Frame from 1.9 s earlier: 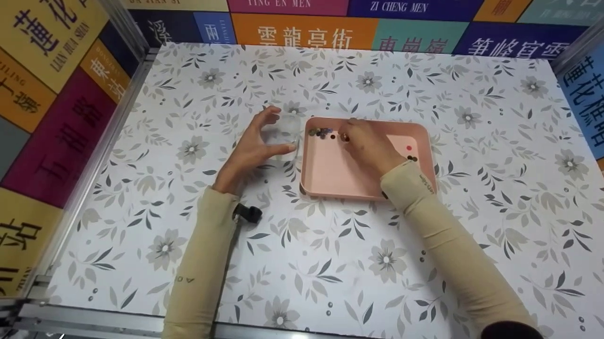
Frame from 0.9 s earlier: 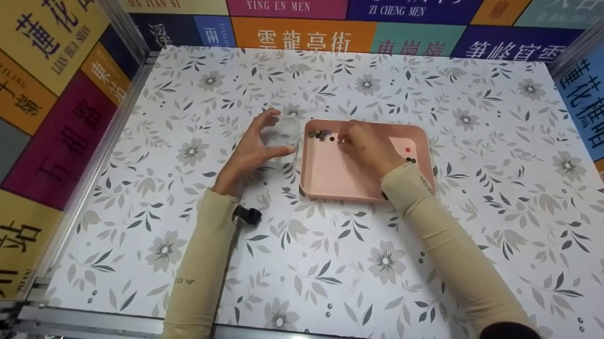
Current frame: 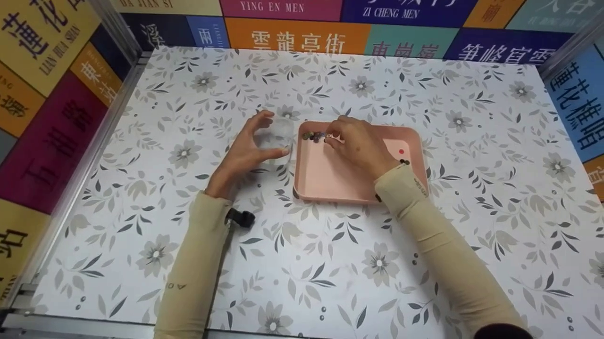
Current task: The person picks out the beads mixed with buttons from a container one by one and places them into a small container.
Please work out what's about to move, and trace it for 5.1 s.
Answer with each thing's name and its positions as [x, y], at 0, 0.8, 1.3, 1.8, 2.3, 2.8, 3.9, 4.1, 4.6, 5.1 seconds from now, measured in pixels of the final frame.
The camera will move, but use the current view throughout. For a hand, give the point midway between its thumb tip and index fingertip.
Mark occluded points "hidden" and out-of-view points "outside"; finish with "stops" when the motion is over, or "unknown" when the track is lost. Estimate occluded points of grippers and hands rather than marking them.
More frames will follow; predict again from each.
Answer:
green bead: [326, 138] [317, 138] [312, 136] [306, 136] [304, 135] [299, 136] [289, 138] stops
right hand: [331, 135] [322, 133] [317, 133] [311, 133] [309, 133] [303, 134] [294, 137] stops

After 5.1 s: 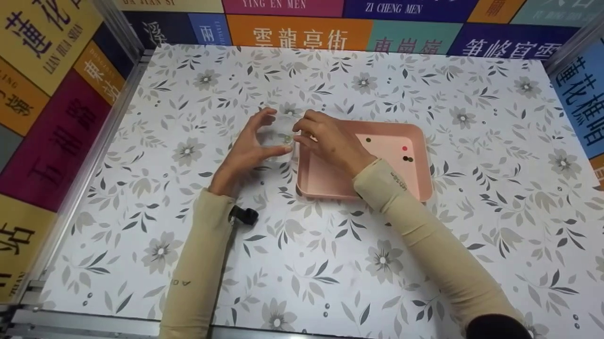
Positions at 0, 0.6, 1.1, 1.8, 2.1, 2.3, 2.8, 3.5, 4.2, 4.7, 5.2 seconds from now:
right hand: [300, 133] [308, 133] [315, 128] [326, 124] [328, 127] [329, 129] [324, 130] [319, 131] [320, 131] [326, 134] [328, 135]

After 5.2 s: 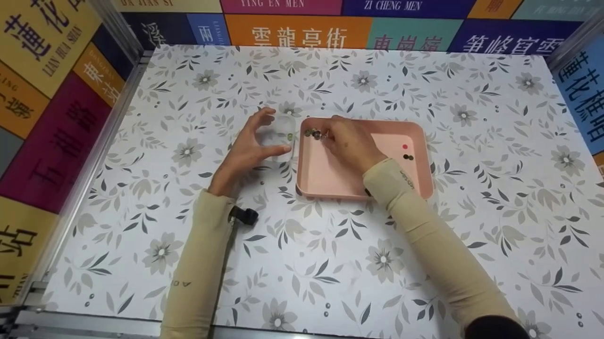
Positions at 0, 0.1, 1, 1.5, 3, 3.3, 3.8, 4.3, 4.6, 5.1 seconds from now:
small pale bead: hidden hidden [309, 132] [307, 130] [299, 129] [296, 129] [292, 129] [288, 130] stops
right hand: [328, 134] [329, 135] [314, 128] [311, 128] [304, 127] [302, 127] [298, 127] [293, 130] stops

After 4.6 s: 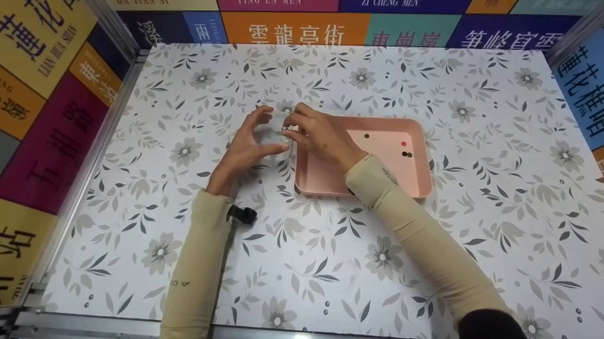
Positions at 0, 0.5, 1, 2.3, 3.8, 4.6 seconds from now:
right hand: [290, 129] [289, 130] [293, 129] [313, 121] [314, 128] [312, 130]

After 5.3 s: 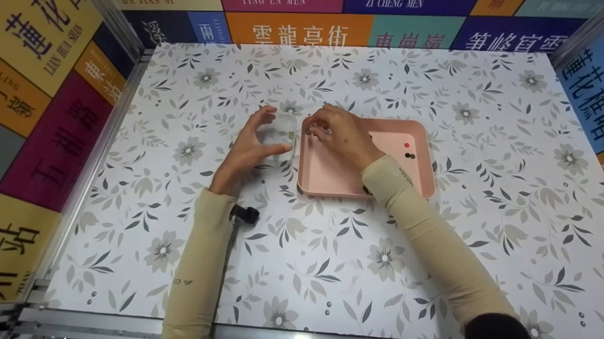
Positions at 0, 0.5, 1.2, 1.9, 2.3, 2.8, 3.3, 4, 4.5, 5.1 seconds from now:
small pale bead: [310, 128] [305, 128] [299, 126] [292, 128] hidden hidden hidden hidden hidden hidden
right hand: [314, 126] [310, 125] [304, 124] [297, 127] [298, 128] [308, 126] [315, 129] [312, 131] [309, 135] [310, 140]

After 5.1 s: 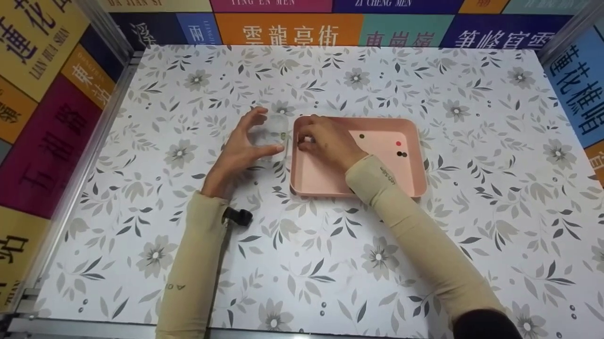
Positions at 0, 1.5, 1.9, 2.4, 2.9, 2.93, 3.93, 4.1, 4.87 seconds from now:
green bead: [300, 142] [297, 130] [293, 131] [289, 130] [286, 129] [286, 129] hidden hidden hidden
right hand: [302, 140] [302, 128] [298, 129] [294, 127] [291, 127] [291, 128] [291, 128] [292, 127] [302, 126]

